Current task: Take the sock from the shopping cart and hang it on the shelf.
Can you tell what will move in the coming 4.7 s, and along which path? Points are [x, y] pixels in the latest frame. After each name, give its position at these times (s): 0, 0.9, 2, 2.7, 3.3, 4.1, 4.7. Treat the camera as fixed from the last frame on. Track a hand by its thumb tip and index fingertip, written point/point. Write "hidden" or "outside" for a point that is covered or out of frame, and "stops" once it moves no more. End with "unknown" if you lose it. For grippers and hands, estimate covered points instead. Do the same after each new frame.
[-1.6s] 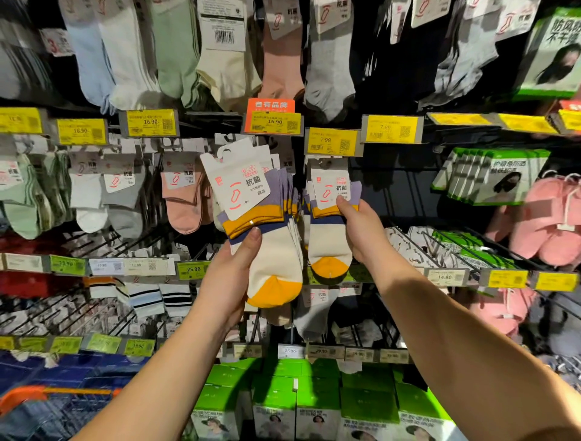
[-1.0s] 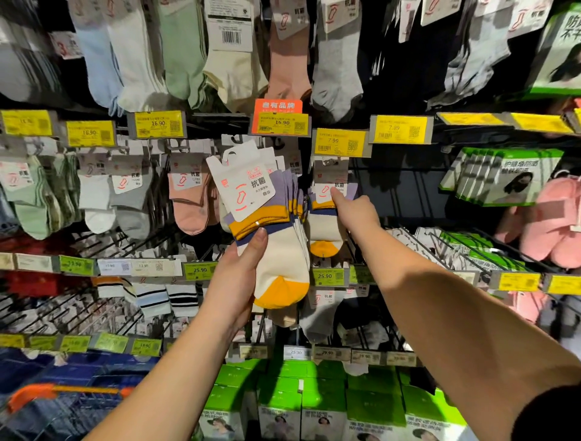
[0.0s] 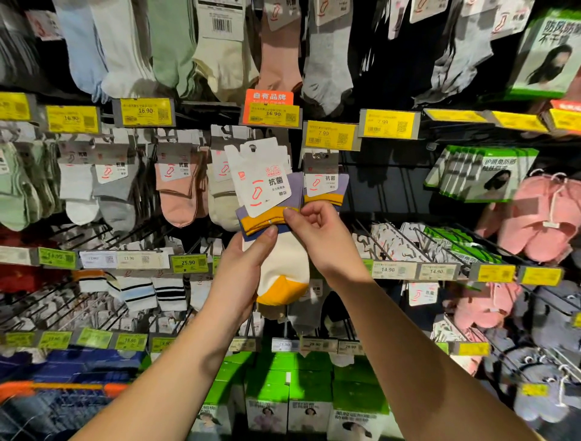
bunch of white socks with yellow toes: [271, 231] [261, 223] [251, 215] [258, 213] [273, 224] [255, 208] [251, 215]
white sock pair with yellow toe: hidden [307, 232] [335, 215] [322, 209] [330, 192] [330, 192] hidden
white sock pair with yellow toe: hidden hidden hidden hidden hidden [292, 232] [330, 233]
left hand: [276, 230]/[272, 220] [262, 213]/[260, 211] [242, 203]/[242, 198] [246, 199]/[244, 199] [268, 221]/[270, 218] [275, 222]/[269, 209] [244, 212]/[234, 204]
right hand: [284, 208]/[295, 212] [324, 211]/[315, 196] [341, 188]/[338, 193] [328, 181]/[348, 203] [316, 203]/[308, 213] [306, 211]/[296, 201] [342, 207]/[331, 206]

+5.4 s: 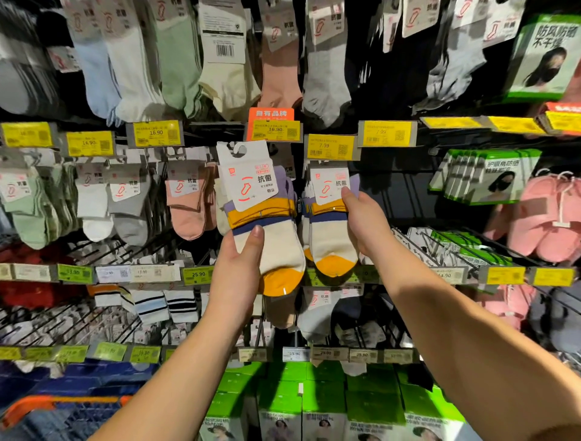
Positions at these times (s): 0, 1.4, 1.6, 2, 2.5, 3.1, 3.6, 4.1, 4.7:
bunch of white socks with yellow toes: [263, 225] [275, 241] [285, 242] [266, 232] [267, 230] [261, 227] [266, 224] [274, 222] [271, 223]
white sock pair with yellow toe: [332, 223] [318, 210] [318, 210] [318, 210] hidden hidden hidden hidden hidden
white sock pair with yellow toe: hidden hidden hidden [298, 247] [307, 247] [334, 229] [333, 228] [326, 221] [325, 217]
left hand: [257, 224]/[251, 215] [267, 246]/[266, 234] [285, 248]/[280, 238] [290, 256]/[280, 240] [274, 242]/[277, 232] [248, 228]/[248, 220] [255, 225]/[256, 217] [261, 223]/[267, 220] [261, 224]/[262, 214]
right hand: [342, 185]/[334, 194] [334, 212]/[323, 223] [310, 215]/[302, 221] [308, 228]/[303, 223] [316, 216]/[308, 214] [341, 198]/[334, 200] [337, 195]/[340, 213] [331, 196]/[343, 222] [339, 190]/[352, 204]

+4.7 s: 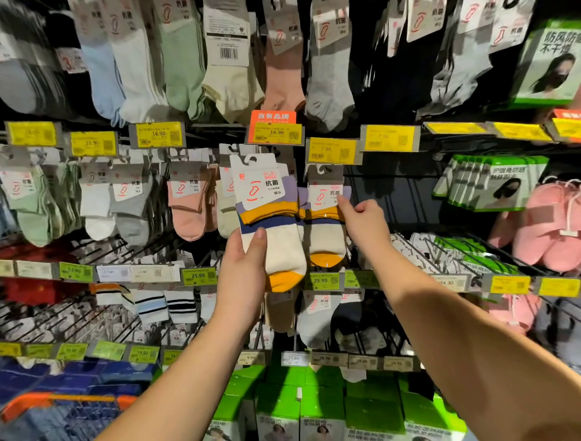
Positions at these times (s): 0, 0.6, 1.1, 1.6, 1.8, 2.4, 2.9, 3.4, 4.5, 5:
bunch of white socks with yellow toes: [271, 225] [291, 248] [279, 227] [270, 227] [270, 225] [272, 221] [274, 221] [274, 221] [321, 226] [329, 230]
white sock pair with yellow toe: [326, 220] [338, 198] hidden hidden hidden hidden hidden hidden hidden hidden
white sock pair with yellow toe: hidden [303, 240] [314, 240] [339, 246] [338, 240] [332, 226] [326, 221] [321, 214] hidden hidden
left hand: [259, 226]/[261, 217] [294, 251]/[286, 242] [302, 247]/[291, 235] [261, 237]/[263, 229] [259, 235]/[263, 227] [261, 231]/[267, 222] [263, 231]/[270, 223] [263, 231]/[269, 225] [311, 224]/[315, 224] [315, 230]/[314, 229]
right hand: [341, 193]/[353, 208] [314, 223]/[312, 219] [327, 222]/[318, 207] [348, 223]/[341, 214] [343, 208]/[339, 209] [341, 197]/[337, 199] [334, 192]/[354, 210] [332, 191]/[356, 204] [330, 199]/[326, 210] [342, 205]/[334, 209]

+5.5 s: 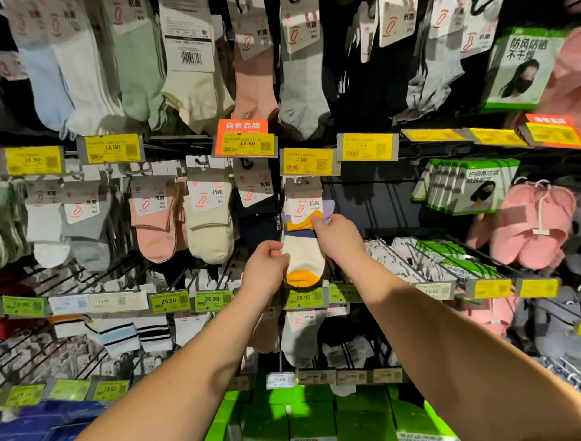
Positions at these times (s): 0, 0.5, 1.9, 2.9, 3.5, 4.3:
left hand: [289, 255]/[287, 250] [284, 268]/[280, 262] outside outside outside outside
right hand: [316, 212]/[323, 226] [314, 217]/[330, 232] outside outside outside outside

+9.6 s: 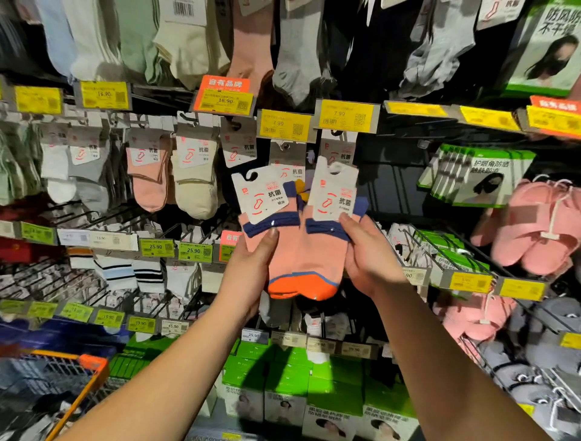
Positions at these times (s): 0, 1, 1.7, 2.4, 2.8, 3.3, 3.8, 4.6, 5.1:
bunch of pink socks with orange toes: [272, 235] [280, 216] [286, 214] [285, 223] [289, 235] [271, 232] [277, 224] [286, 218] [286, 215]
pink sock pair with orange toe: [325, 235] [348, 187] [339, 183] [339, 174] [339, 174] [339, 174] hidden hidden hidden
pink sock pair with orange toe: hidden hidden hidden hidden hidden [308, 242] [341, 192] [337, 183] [334, 179]
left hand: [273, 232]/[272, 222] [277, 210]/[272, 200] [285, 209]/[279, 199] [286, 221]/[278, 210] [298, 235]/[282, 223] [272, 224]/[273, 218] [265, 213]/[268, 204] [271, 202]/[274, 194] [272, 201]/[277, 193]
right hand: [339, 220]/[331, 208] [355, 164]/[352, 162] [348, 164]/[353, 175] [338, 204]/[330, 208] [299, 231]/[304, 221] [317, 223]/[312, 214] [347, 176]/[346, 169] [346, 167]/[344, 168] [338, 166]/[344, 184]

